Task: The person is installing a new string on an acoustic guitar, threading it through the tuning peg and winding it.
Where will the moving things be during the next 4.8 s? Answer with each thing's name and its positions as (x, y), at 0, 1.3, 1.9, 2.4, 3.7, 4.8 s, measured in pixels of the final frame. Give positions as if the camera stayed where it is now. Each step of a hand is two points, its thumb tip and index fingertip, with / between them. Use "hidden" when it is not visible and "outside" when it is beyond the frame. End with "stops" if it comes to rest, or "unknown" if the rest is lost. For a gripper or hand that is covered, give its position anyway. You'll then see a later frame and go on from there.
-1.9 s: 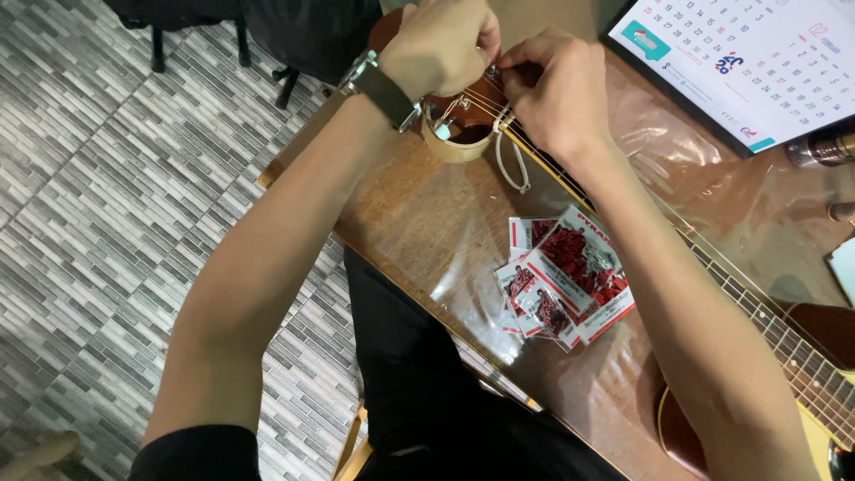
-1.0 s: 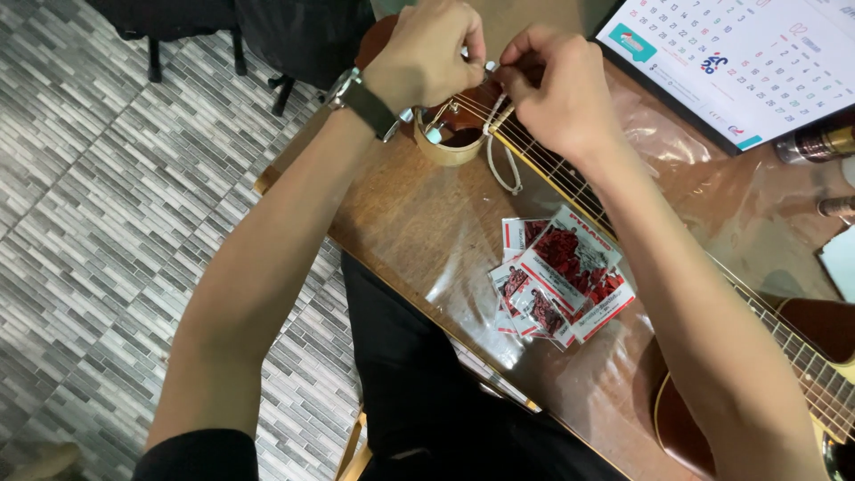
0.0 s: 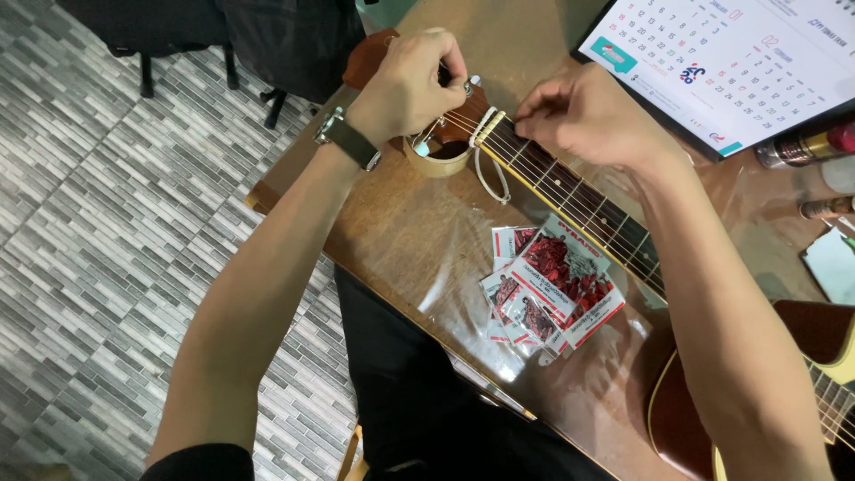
right hand: (520, 132)/(514, 129) (504, 113)/(494, 116) (521, 98)/(501, 100) (475, 82)/(471, 86) (461, 80)/(487, 100) (484, 79)/(473, 73)

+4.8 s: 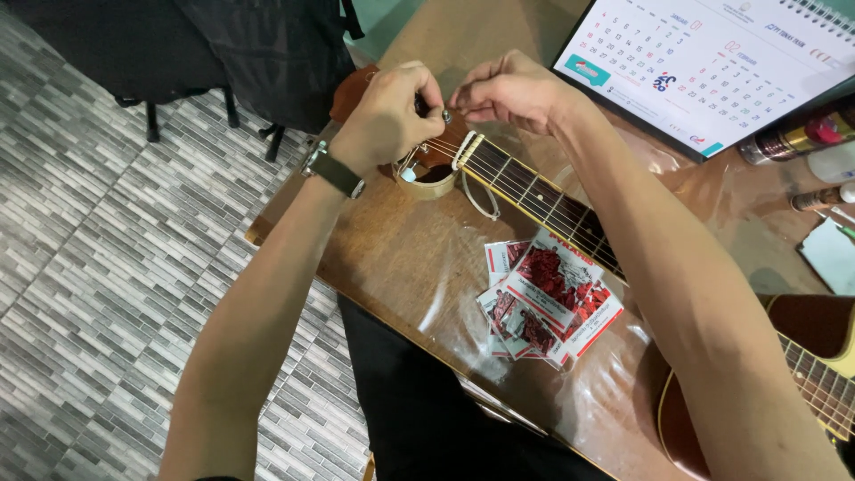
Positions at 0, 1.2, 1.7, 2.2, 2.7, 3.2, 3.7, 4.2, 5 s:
right hand: (461, 103)/(451, 99) (464, 113)/(449, 111) (445, 100)/(456, 112) (458, 113)/(449, 101) (443, 100)/(456, 111) (451, 107)/(448, 100) (453, 112)/(448, 110) (461, 112)/(447, 107) (459, 117)/(446, 109)

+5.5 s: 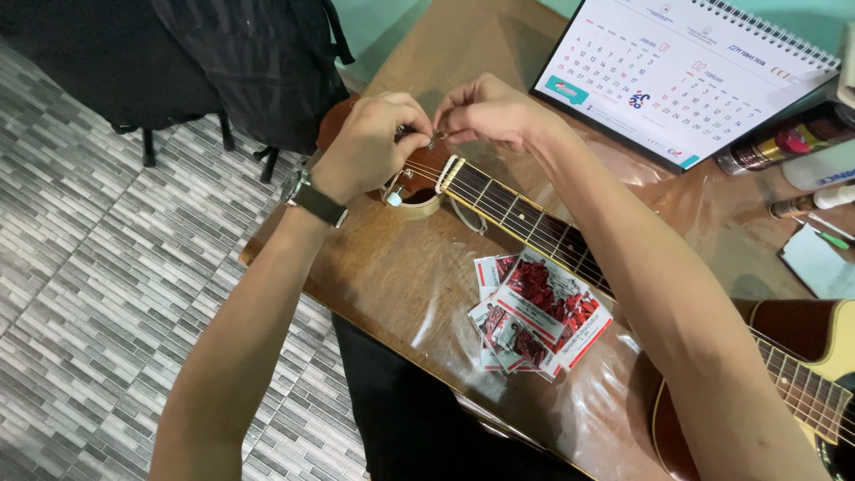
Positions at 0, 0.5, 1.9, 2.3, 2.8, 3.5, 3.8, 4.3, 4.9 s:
left hand: (431, 140)/(429, 140) (430, 138)/(427, 140) (430, 138)/(429, 137) (429, 137)/(429, 137) (429, 139)/(427, 137) (417, 131)/(423, 138) (415, 132)/(418, 140) (426, 130)/(395, 145) (403, 130)/(422, 145)
right hand: (444, 131)/(434, 130) (429, 125)/(439, 137) (446, 141)/(430, 130) (440, 140)/(426, 131) (444, 142)/(429, 132) (452, 146)/(431, 131) (442, 138)/(426, 128) (451, 145)/(434, 136) (463, 131)/(443, 123)

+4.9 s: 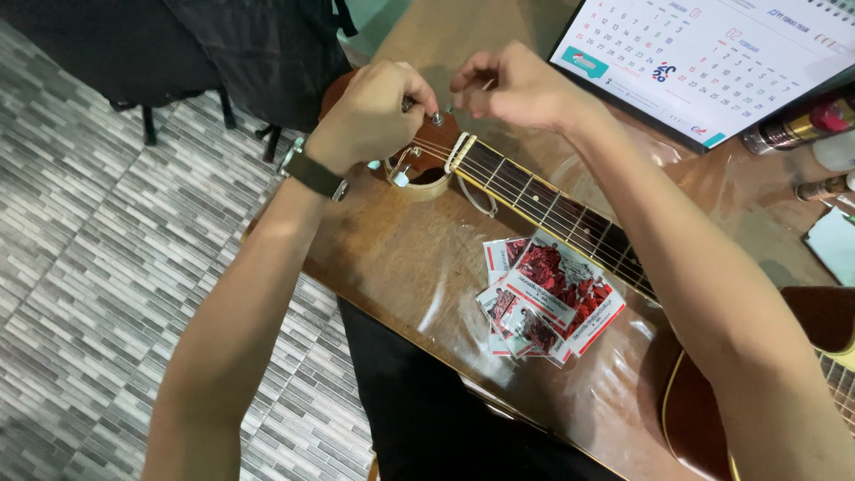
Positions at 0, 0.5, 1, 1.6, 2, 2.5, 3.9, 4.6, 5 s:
thin steel guitar string: (441, 124) (441, 123) (441, 123) (442, 123) (441, 122) (459, 132) (441, 122) stops
left hand: (410, 106)/(430, 121) (408, 94)/(436, 92) (422, 102)/(430, 101) (427, 101)/(434, 101) (413, 86)/(426, 90) (457, 113)/(472, 120) (421, 85)/(427, 80) (424, 104)/(437, 111) (425, 107)/(436, 116)
right hand: (474, 106)/(452, 98) (458, 119)/(434, 95) (457, 103)/(442, 104) (442, 105)/(435, 106) (464, 96)/(464, 96) (531, 178)/(521, 185) (503, 156)/(490, 150) (501, 152)/(489, 146) (478, 136)/(469, 132)

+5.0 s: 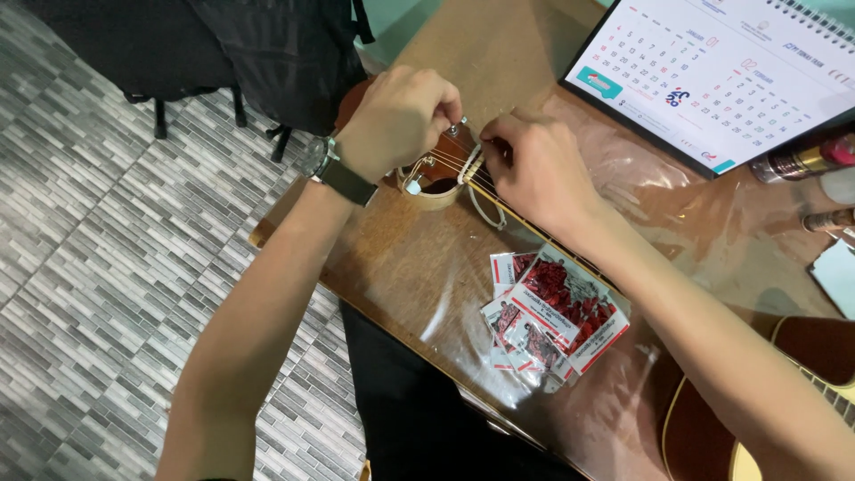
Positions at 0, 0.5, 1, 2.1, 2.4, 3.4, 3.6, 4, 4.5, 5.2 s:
left hand: (442, 118)/(452, 127) (469, 130)/(458, 124) (449, 125)/(442, 127) (446, 132)/(445, 128) (446, 132)/(447, 127) (452, 130)/(448, 126) (459, 130)/(449, 125) (450, 126)/(446, 129) (450, 129)/(443, 128) (471, 133)/(455, 120)
right hand: (494, 149)/(484, 145) (478, 121)/(476, 128) (459, 132)/(456, 129) (453, 129)/(453, 131) (456, 125)/(456, 126) (455, 125)/(456, 128) (456, 124)/(457, 126) (456, 123)/(459, 127) (464, 128)/(461, 126) (460, 119)/(472, 109)

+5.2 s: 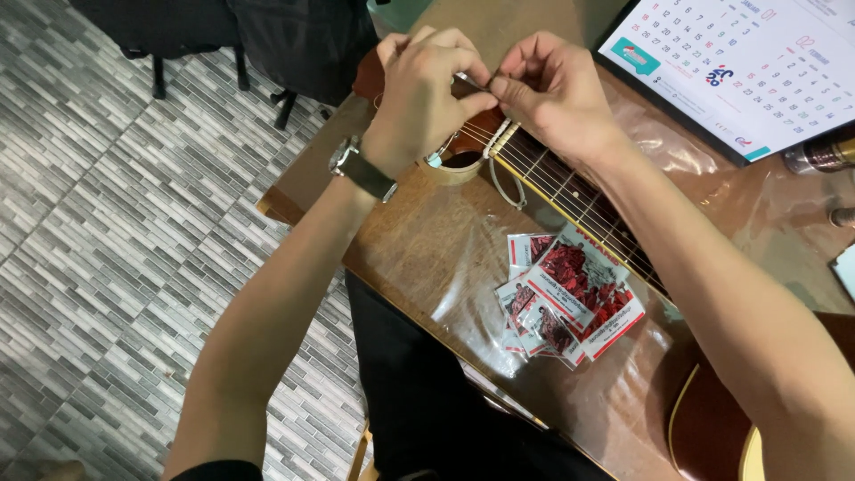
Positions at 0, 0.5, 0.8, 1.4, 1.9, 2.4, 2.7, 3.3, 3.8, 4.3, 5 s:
left hand: (498, 105)/(483, 89) (473, 92)/(468, 95) (484, 93)/(474, 99) (468, 94)/(474, 95) (465, 95)/(474, 97) (466, 95)/(475, 98) (481, 98)/(478, 98) (477, 97)/(473, 102) (469, 94)/(472, 102) (476, 97)/(474, 96) (484, 98)/(485, 99)
right hand: (488, 89)/(503, 77) (494, 106)/(489, 102) (499, 94)/(493, 100) (491, 109)/(490, 113) (493, 103)/(488, 105) (497, 101)/(489, 106) (501, 99)/(495, 104) (501, 102)/(490, 100) (493, 100)/(483, 104) (491, 104)/(496, 95) (509, 110)/(502, 111)

